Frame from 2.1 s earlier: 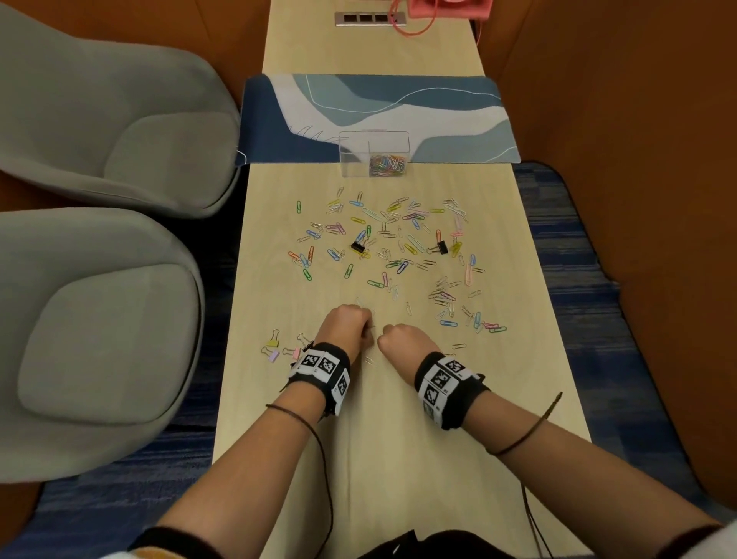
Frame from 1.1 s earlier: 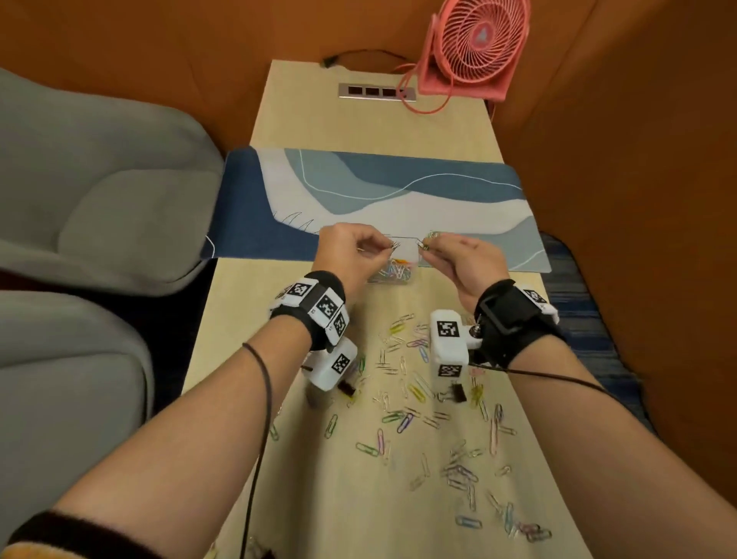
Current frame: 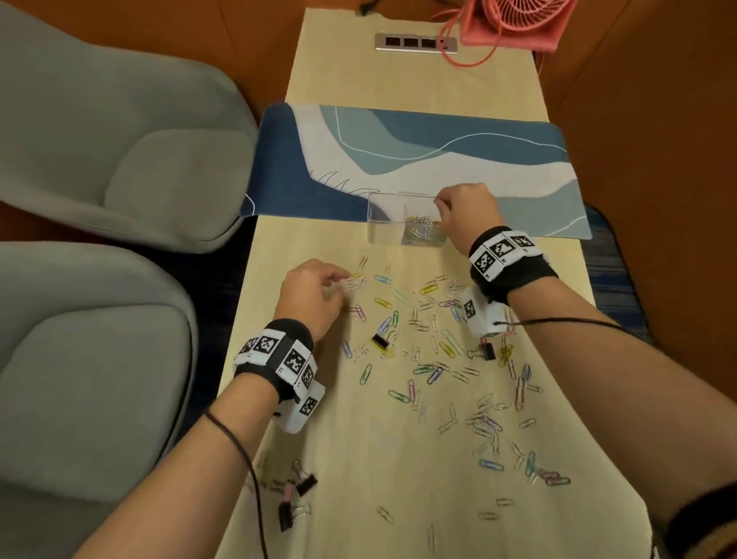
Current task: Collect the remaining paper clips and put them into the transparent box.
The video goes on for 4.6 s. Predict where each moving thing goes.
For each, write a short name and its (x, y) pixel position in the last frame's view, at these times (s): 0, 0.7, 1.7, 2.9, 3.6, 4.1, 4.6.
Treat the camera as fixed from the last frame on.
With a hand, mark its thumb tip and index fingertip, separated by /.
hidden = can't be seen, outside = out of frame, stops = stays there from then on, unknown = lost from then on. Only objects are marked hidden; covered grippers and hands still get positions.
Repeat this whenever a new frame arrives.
dark blue paper clip: (435, 375) (435, 375) (435, 375) (427, 335) (434, 215) hidden hidden
bunch of blue and pink paper clips: hidden hidden (466, 423) (504, 348) (496, 224) (471, 199) (422, 216)
left hand: (338, 287)/(350, 277) (354, 428)/(359, 396) (414, 435)/(414, 385) (424, 355)/(427, 349) (431, 219)/(434, 215) (432, 204)/(442, 203) (384, 235)/(393, 227)
right hand: (445, 198)/(440, 211) (471, 423)/(454, 393) (467, 433)/(473, 399) (506, 357)/(495, 354) (499, 222)/(493, 223) (471, 201)/(472, 201) (429, 212)/(423, 212)

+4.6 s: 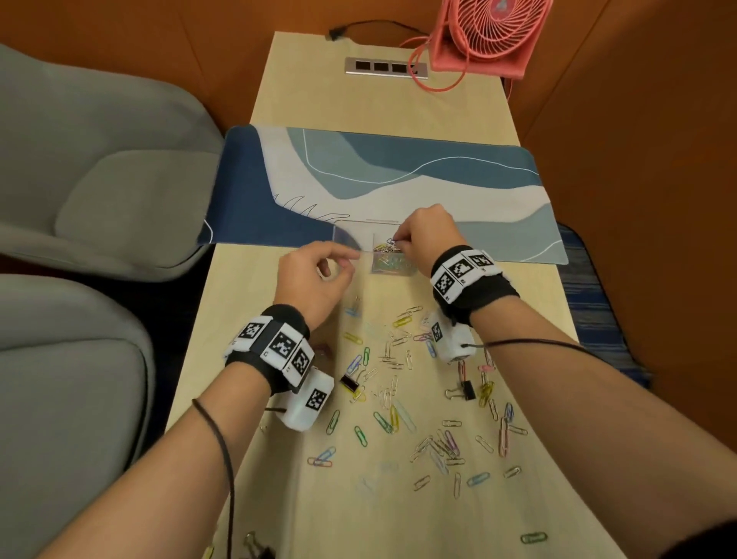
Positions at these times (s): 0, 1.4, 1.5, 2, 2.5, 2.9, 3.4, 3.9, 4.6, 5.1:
red paper clip: hidden outside outside (389, 556) (383, 534) (379, 518) hidden hidden (349, 422) (372, 235)
small bunch of paper clips: hidden hidden hidden hidden hidden hidden (450, 508) (437, 483) (421, 451) (458, 296)
left hand: (349, 267)/(359, 258) outside/(337, 541) outside/(355, 547) outside/(385, 523) (412, 536)/(392, 456) outside/(380, 484) (399, 525)/(410, 490) (387, 508)/(378, 503) (351, 433)/(351, 427) (370, 239)/(371, 235)
right hand: (399, 240)/(394, 240) outside/(524, 525) outside/(487, 539) outside (519, 508)/(497, 458) outside/(443, 528) (432, 530)/(449, 477) (448, 543)/(428, 506) (439, 458)/(436, 456) (465, 293)/(464, 285)

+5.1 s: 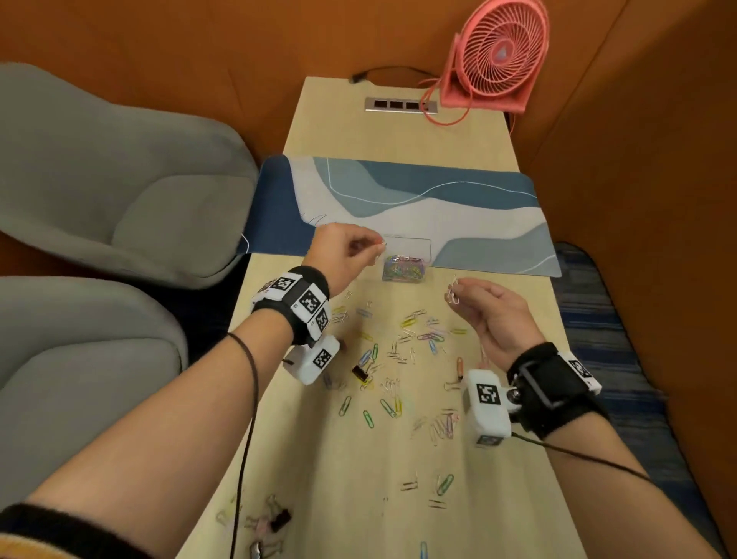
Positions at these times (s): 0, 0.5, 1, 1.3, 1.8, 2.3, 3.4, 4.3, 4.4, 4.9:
red paper clip: (382, 244) (411, 246) hidden hidden hidden hidden hidden hidden hidden hidden
small bunch of paper clips: (451, 294) (428, 238) (418, 241) (398, 256) hidden hidden hidden hidden hidden hidden
small bunch of paper clips: hidden hidden hidden hidden hidden hidden (401, 419) (399, 432) (394, 423) (384, 329)
bunch of colored paper clips: hidden hidden hidden hidden hidden hidden (463, 432) (436, 420) (435, 422) (447, 391)
left hand: (380, 247)/(381, 244) (409, 251)/(411, 241) (385, 248)/(397, 241) (361, 266)/(372, 254) (380, 395)/(381, 390) (398, 530)/(369, 515) (416, 451)/(404, 395) (394, 432)/(404, 429) (393, 427)/(400, 421) (388, 335)/(395, 329)
right hand: (457, 291)/(457, 285) (431, 237)/(432, 230) (418, 250)/(414, 237) (406, 251)/(402, 253) (415, 389)/(426, 398) (414, 543)/(412, 536) (493, 450)/(475, 408) (462, 439)/(445, 435) (460, 433)/(444, 433) (447, 405)/(449, 385)

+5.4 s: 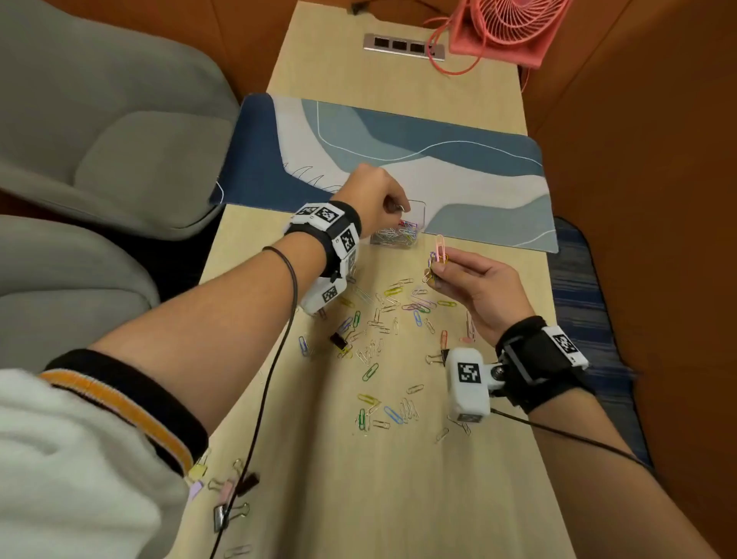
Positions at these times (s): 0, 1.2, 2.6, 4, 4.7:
bunch of colored paper clips: (436, 260) (391, 217) hidden hidden hidden
small bunch of paper clips: hidden hidden (394, 418) (373, 356) (429, 228)
left hand: (397, 211)/(406, 208) (324, 266)/(329, 263) (338, 401)/(331, 355) (330, 333)/(328, 337) (401, 194)/(398, 191)
right hand: (437, 270)/(438, 255) (399, 211)/(391, 202) (387, 434)/(397, 402) (383, 358)/(376, 355) (432, 237)/(433, 226)

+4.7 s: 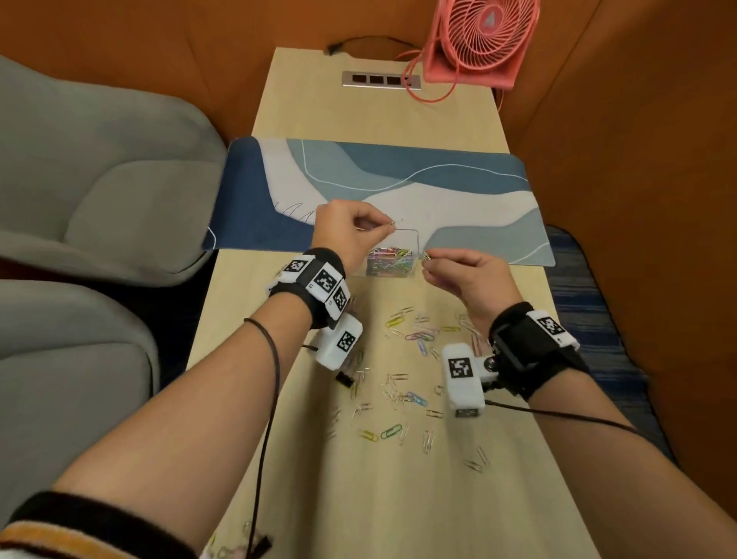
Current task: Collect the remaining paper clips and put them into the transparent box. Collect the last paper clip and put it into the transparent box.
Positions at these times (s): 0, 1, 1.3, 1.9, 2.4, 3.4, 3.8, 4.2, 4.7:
small bunch of paper clips: (425, 258) (391, 248) (393, 249) hidden hidden hidden hidden hidden hidden
small bunch of paper clips: hidden hidden hidden hidden hidden (369, 417) (362, 361) (402, 237) (399, 247)
small bunch of paper clips: hidden hidden hidden (416, 421) (421, 425) (415, 409) (412, 401) (440, 265) (424, 242)
left hand: (393, 227)/(390, 224) (352, 278)/(363, 269) (334, 344)/(342, 342) (328, 429)/(339, 398) (373, 455)/(367, 401) (362, 426)/(369, 421) (364, 356)/(367, 353) (399, 240)/(400, 236) (402, 238)/(400, 236)
right hand: (429, 267)/(429, 256) (404, 243)/(387, 240) (402, 247)/(394, 244) (448, 427)/(417, 404) (447, 449)/(433, 423) (412, 426)/(400, 422) (410, 397)/(411, 392) (445, 256)/(446, 254) (428, 234)/(429, 234)

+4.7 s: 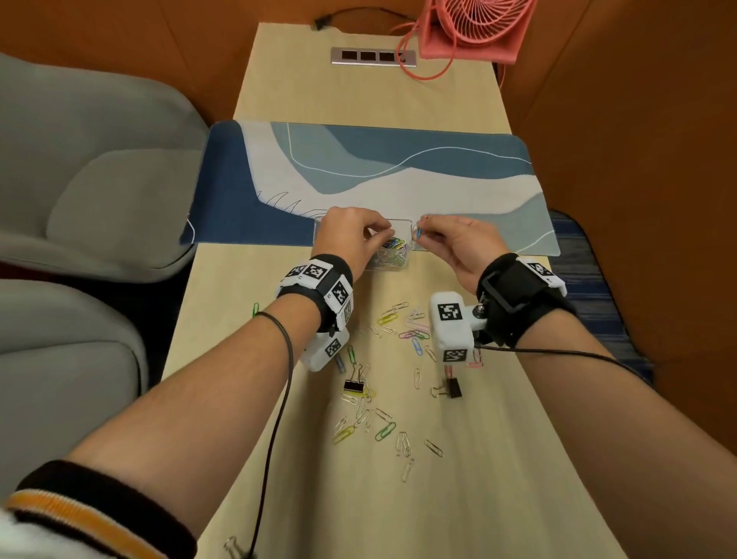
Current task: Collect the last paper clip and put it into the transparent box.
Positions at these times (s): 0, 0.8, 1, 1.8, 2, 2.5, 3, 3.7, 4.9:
small bunch of paper clips: (417, 233) (378, 237) hidden hidden hidden hidden hidden hidden hidden
small bunch of paper clips: hidden hidden hidden hidden hidden (353, 419) (351, 433) (334, 335) (395, 238)
bunch of blue paper clips: hidden hidden hidden hidden hidden (402, 431) (413, 414) (432, 388) (431, 252)
left hand: (394, 229)/(391, 226) (300, 295)/(300, 297) (284, 304)/(284, 299) (300, 416)/(314, 386) (323, 441)/(334, 423) (358, 447)/(366, 423) (349, 439)/(353, 431) (329, 355)/(329, 338) (392, 236)/(394, 233)
right hand: (421, 224)/(422, 224) (381, 225)/(376, 230) (393, 227)/(381, 231) (406, 390)/(381, 369) (430, 440)/(397, 424) (401, 466)/(419, 411) (414, 450)/(398, 439) (428, 399)/(433, 386) (429, 261)/(435, 257)

